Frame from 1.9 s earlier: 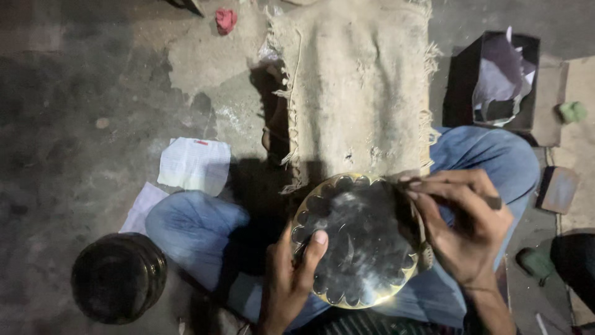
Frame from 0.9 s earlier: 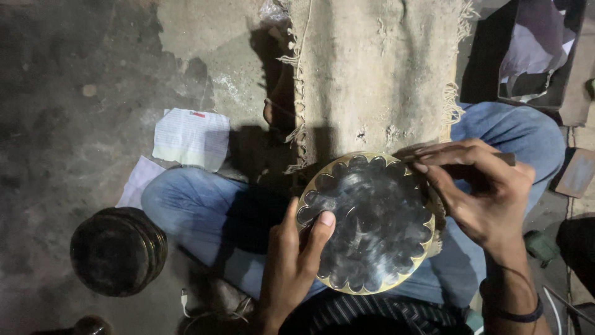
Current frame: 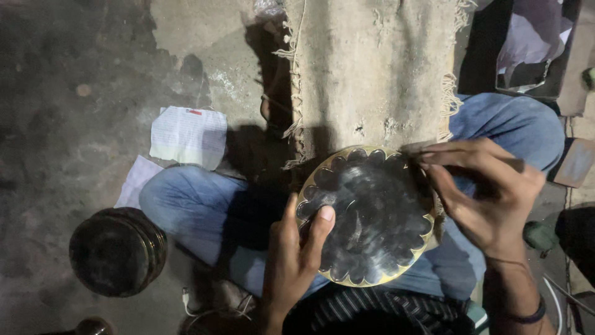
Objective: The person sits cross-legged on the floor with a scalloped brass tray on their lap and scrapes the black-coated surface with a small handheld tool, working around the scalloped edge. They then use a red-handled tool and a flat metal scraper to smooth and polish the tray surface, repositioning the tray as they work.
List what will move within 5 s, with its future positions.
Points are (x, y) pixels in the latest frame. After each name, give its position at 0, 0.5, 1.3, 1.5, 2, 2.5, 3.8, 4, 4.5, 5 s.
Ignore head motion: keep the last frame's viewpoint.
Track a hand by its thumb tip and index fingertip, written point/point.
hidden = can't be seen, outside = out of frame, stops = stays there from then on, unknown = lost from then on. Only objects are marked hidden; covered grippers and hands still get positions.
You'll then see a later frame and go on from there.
round black-coated brass tray with scalloped pattern: (365, 216) (367, 211) (367, 216) (368, 217) (372, 225) (362, 227) (347, 229) (344, 229) (342, 228) (347, 216)
slim metal engraving tool: (462, 159) (462, 161) (463, 172) (464, 174) (473, 183) (418, 177) (370, 184) (370, 184) (370, 185) (415, 165)
left hand: (327, 216)/(307, 196) (332, 207)/(327, 202) (333, 210)/(323, 202) (335, 211)/(329, 207) (337, 240)/(313, 216) (356, 262)/(328, 225) (338, 265)/(307, 231) (336, 267)/(304, 230) (334, 263)/(306, 227) (325, 241)/(316, 218)
right hand: (429, 164)/(431, 155) (427, 160)/(434, 153) (430, 172)/(432, 165) (431, 176)/(435, 167) (442, 175)/(453, 174) (388, 173)/(398, 170) (344, 175)/(342, 169) (344, 178)/(343, 170) (344, 184)/(342, 171) (380, 161)/(387, 155)

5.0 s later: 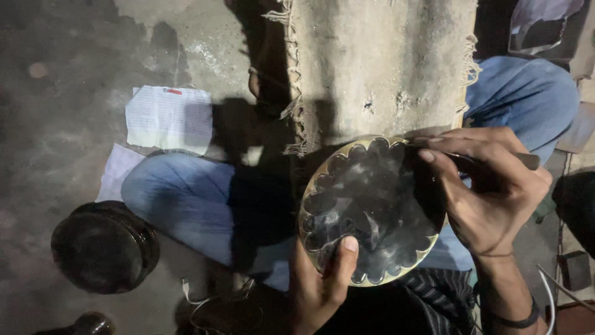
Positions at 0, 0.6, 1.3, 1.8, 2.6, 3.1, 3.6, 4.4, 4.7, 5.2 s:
round black-coated brass tray with scalloped pattern: (374, 210) (378, 208) (378, 209) (373, 207) (374, 227) (372, 225) (371, 224) (375, 227) (378, 227) (375, 222)
slim metal engraving tool: (472, 153) (477, 149) (477, 152) (472, 169) (473, 196) (470, 196) (469, 194) (476, 203) (475, 197) (449, 183)
left hand: (351, 241)/(336, 212) (354, 239)/(341, 210) (354, 237)/(337, 206) (353, 233)/(336, 206) (352, 259)/(336, 223) (350, 256)/(334, 219) (351, 256)/(334, 218) (353, 258)/(332, 216) (364, 266)/(338, 226) (381, 269)/(344, 234)
right hand: (423, 149)/(433, 141) (430, 148)/(437, 137) (428, 151)/(439, 142) (433, 157)/(444, 157) (431, 179)/(441, 183) (434, 175)/(438, 181) (434, 174)/(438, 179) (435, 190)/(442, 188) (442, 186)/(453, 182) (410, 171)/(424, 168)

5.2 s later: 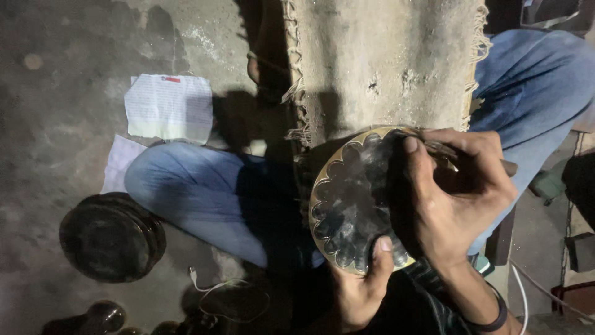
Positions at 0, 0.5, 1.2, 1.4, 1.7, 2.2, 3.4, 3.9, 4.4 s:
round black-coated brass tray with scalloped pattern: (379, 200) (377, 202) (374, 203) (377, 203) (378, 205) (371, 202) (371, 182) stops
slim metal engraving tool: (456, 153) (446, 161) (443, 163) (443, 163) (442, 167) (484, 155) (490, 126) (490, 129) (507, 142)
left hand: (387, 247)/(348, 214) (382, 247)/(342, 212) (378, 248)/(346, 213) (377, 247)/(343, 211) (378, 248)/(347, 214) (359, 245)/(348, 216) (353, 213)/(340, 190) (352, 218)/(338, 191) (349, 216)/(334, 188)
right hand: (415, 142)/(430, 139) (403, 146)/(408, 145) (400, 153)/(404, 149) (404, 154)/(403, 152) (400, 160)/(404, 153) (442, 144)/(451, 140) (446, 129)/(455, 122) (448, 131)/(455, 124) (456, 135)/(466, 130)

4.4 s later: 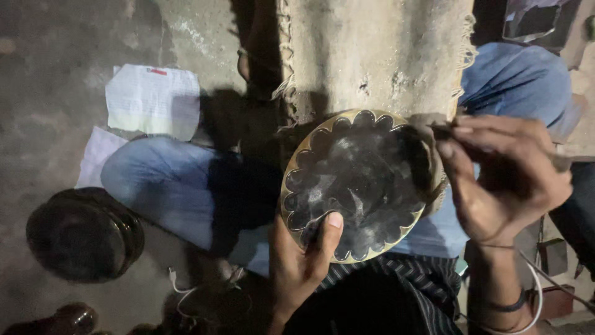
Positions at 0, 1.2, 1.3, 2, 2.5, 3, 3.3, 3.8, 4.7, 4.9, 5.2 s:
round black-coated brass tray with scalloped pattern: (356, 186) (356, 184) (357, 184) (356, 190) (358, 194) (378, 197) (378, 205) (371, 217) (354, 203) (352, 203) (349, 203)
slim metal engraving tool: (498, 144) (470, 154) (470, 153) (470, 167) (469, 177) (464, 218) (486, 187) (445, 170) (398, 153) (392, 156) (390, 158)
left hand: (335, 218)/(321, 188) (337, 217)/(322, 189) (338, 217)/(320, 189) (337, 223)/(319, 191) (338, 227)/(319, 191) (364, 258)/(341, 214) (360, 276)/(347, 231) (359, 267)/(334, 211) (351, 245)/(345, 224) (347, 246)/(344, 230) (343, 247)/(340, 226)
right hand: (446, 136)/(457, 130) (432, 137)/(438, 136) (433, 136)/(439, 133) (430, 151)/(436, 148) (426, 164)/(436, 160) (439, 214)/(453, 209) (453, 188)/(464, 180) (408, 171)/(427, 152) (355, 147)/(368, 138) (355, 147)/(364, 141) (350, 149)/(359, 144)

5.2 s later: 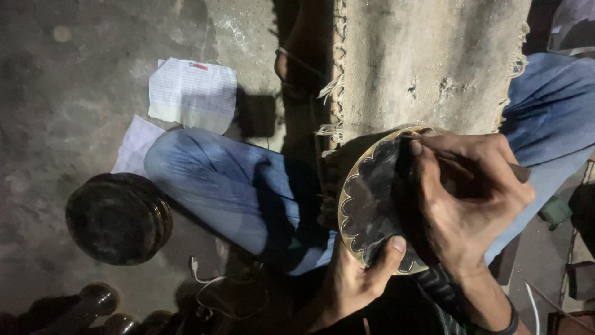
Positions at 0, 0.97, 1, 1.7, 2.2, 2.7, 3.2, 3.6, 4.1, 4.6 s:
slim metal engraving tool: (467, 155) (475, 151) (478, 150) (484, 136) (485, 138) (485, 140) (486, 139) (487, 141) (486, 147) (495, 146)
left hand: (399, 243)/(394, 223) (400, 240)/(392, 209) (400, 239)/(390, 206) (402, 231)/(394, 198) (401, 231)/(396, 200) (399, 231)/(393, 201) (399, 231)/(393, 202) (399, 229)/(394, 201) (399, 229)/(390, 196) (407, 230)/(402, 213)
right hand: (422, 145)/(433, 140) (429, 151)/(434, 141) (433, 147)/(439, 139) (437, 134)/(446, 129) (439, 135)/(447, 130) (436, 140)/(446, 133) (439, 138)/(449, 136) (439, 142)/(447, 134) (442, 144)/(449, 138) (454, 139)/(463, 133)

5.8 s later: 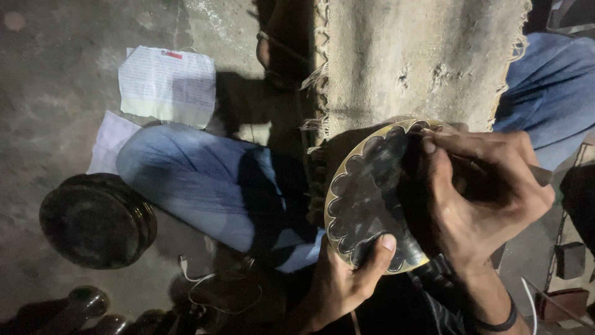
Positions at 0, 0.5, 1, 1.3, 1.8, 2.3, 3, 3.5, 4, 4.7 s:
round black-coated brass tray with scalloped pattern: (395, 196) (401, 196) (407, 192) (406, 192) (402, 191) (402, 192) (403, 195) (404, 193) (405, 196) (413, 193)
slim metal engraving tool: (482, 154) (509, 145) (521, 134) (519, 136) (510, 138) (515, 142) (517, 147) (525, 145) (530, 151) (538, 149)
left hand: (391, 240)/(388, 222) (390, 237)/(383, 208) (393, 232)/(385, 202) (393, 234)/(391, 214) (388, 233)/(387, 211) (388, 234)/(387, 213) (387, 238)/(388, 221) (390, 236)/(390, 213) (388, 237)/(382, 208) (403, 234)/(398, 210)
right hand: (439, 142)/(441, 143) (462, 134)/(469, 126) (465, 131)/(473, 120) (467, 129)/(474, 125) (464, 129)/(469, 126) (464, 133)/(472, 127) (468, 136)/(472, 130) (470, 136)/(481, 131) (477, 144)/(485, 139) (485, 133)/(502, 126)

